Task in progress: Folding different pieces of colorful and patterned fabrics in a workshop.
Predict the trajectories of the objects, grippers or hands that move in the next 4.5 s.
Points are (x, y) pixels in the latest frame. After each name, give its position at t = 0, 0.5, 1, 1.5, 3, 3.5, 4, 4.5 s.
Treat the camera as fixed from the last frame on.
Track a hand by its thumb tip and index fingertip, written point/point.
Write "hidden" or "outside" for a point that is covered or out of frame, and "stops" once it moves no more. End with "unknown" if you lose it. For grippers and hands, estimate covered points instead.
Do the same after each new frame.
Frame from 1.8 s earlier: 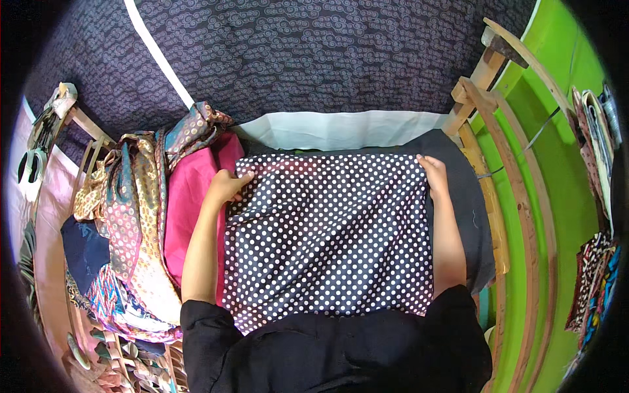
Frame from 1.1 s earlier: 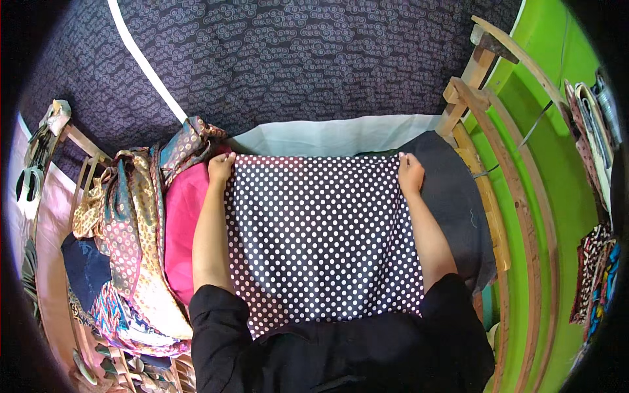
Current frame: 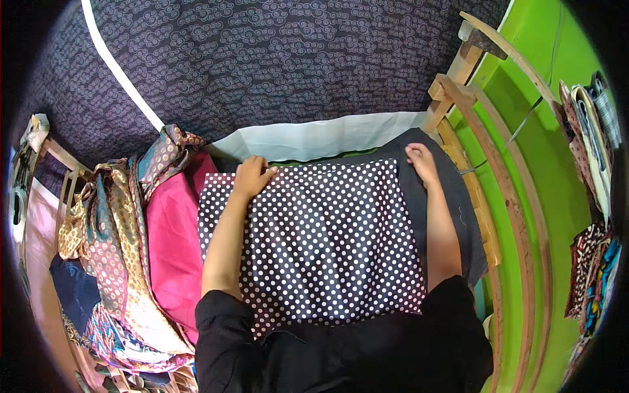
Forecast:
black fabric with white polka dots: (316, 244) (315, 251) (326, 307) (327, 302) (310, 293) (314, 291) (322, 282) (324, 264)
left hand: (275, 169)/(264, 168) (235, 187)/(230, 183) (224, 306)/(229, 298) (229, 279)/(230, 268) (204, 323)/(206, 309) (204, 326)/(207, 312) (236, 235)/(237, 225) (252, 184)/(241, 191)
right hand: (405, 153)/(408, 148) (384, 177)/(383, 162) (439, 264)/(426, 246) (439, 226)/(429, 212) (404, 320)/(397, 316) (396, 326)/(392, 319) (415, 213)/(410, 219) (413, 197)/(412, 209)

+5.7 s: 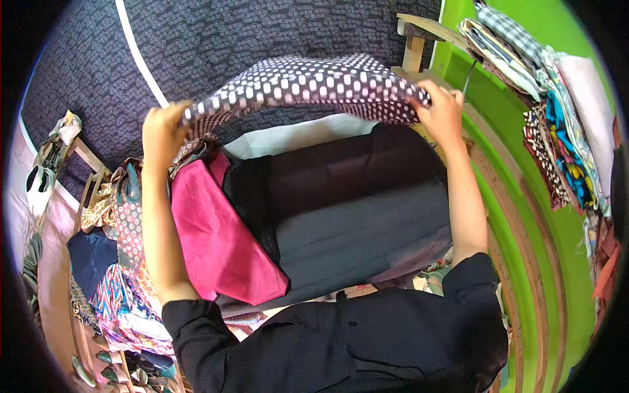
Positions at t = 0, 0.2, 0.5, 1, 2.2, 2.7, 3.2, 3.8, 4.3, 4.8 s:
black fabric with white polka dots: (307, 84) (322, 164) (325, 226) (320, 225) (324, 224) (330, 232) (330, 226) (343, 264) (334, 250) (332, 247)
left hand: (194, 119)/(192, 110) (216, 217)/(227, 206) (248, 292)/(254, 280) (248, 222)/(226, 207) (231, 266)/(230, 266) (273, 289)/(259, 270) (242, 274)/(250, 265) (232, 271)/(228, 270) (237, 239)/(226, 226) (304, 239)/(284, 216)
right hand: (415, 104)/(421, 94) (432, 188)/(427, 174) (426, 264)/(422, 250) (391, 203)/(399, 198) (418, 252)/(420, 249) (412, 266)/(414, 241) (421, 252)/(411, 242) (427, 212)/(428, 206) (396, 188)/(401, 175) (381, 231)/(391, 210)

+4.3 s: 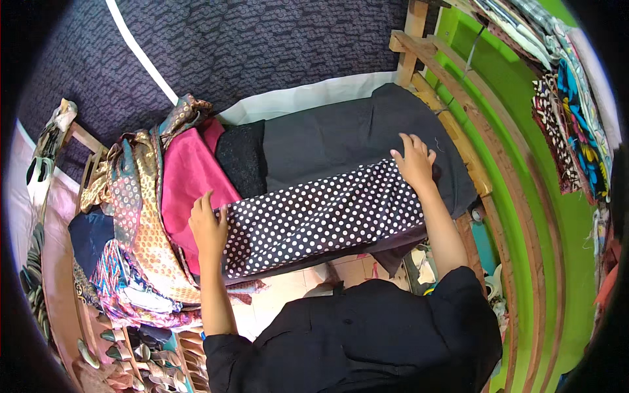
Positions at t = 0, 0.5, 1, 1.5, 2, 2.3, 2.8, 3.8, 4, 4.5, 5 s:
black fabric with white polka dots: (324, 218) (324, 215) (323, 217) (324, 138) (315, 207) (315, 205) (312, 205) (284, 217) (294, 211) (281, 212) (252, 220)
left hand: (225, 208)/(215, 196) (295, 207)/(275, 183) (302, 211)/(293, 203) (237, 168)/(244, 154) (299, 245)/(291, 233) (367, 215)/(359, 190) (375, 213)/(374, 194) (281, 220)/(288, 207) (321, 197)/(305, 178) (272, 202)/(283, 186) (230, 243)/(218, 238)
right hand: (392, 155)/(398, 141) (376, 199)/(387, 178) (399, 200)/(413, 184) (421, 141)/(423, 125) (430, 197)/(435, 187) (406, 206)/(414, 202) (396, 194)/(408, 193) (344, 215)/(322, 186) (367, 192)/(371, 172) (315, 221)/(304, 190) (245, 264)/(229, 249)

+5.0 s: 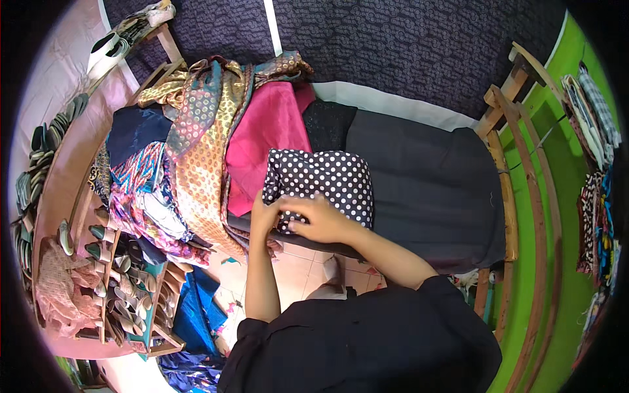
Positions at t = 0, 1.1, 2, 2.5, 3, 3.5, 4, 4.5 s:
black fabric with white polka dots: (320, 187) (345, 196) (456, 264) (437, 307) (414, 382) hidden hidden hidden
left hand: (285, 198)/(274, 188) (356, 259)/(364, 229) (450, 209)/(453, 221) (411, 309)/(418, 281) (382, 381)/(404, 357) unknown
right hand: (297, 223)/(287, 202) (396, 197)/(397, 203) (489, 281)/(490, 262) (443, 336)/(473, 312) outside unknown

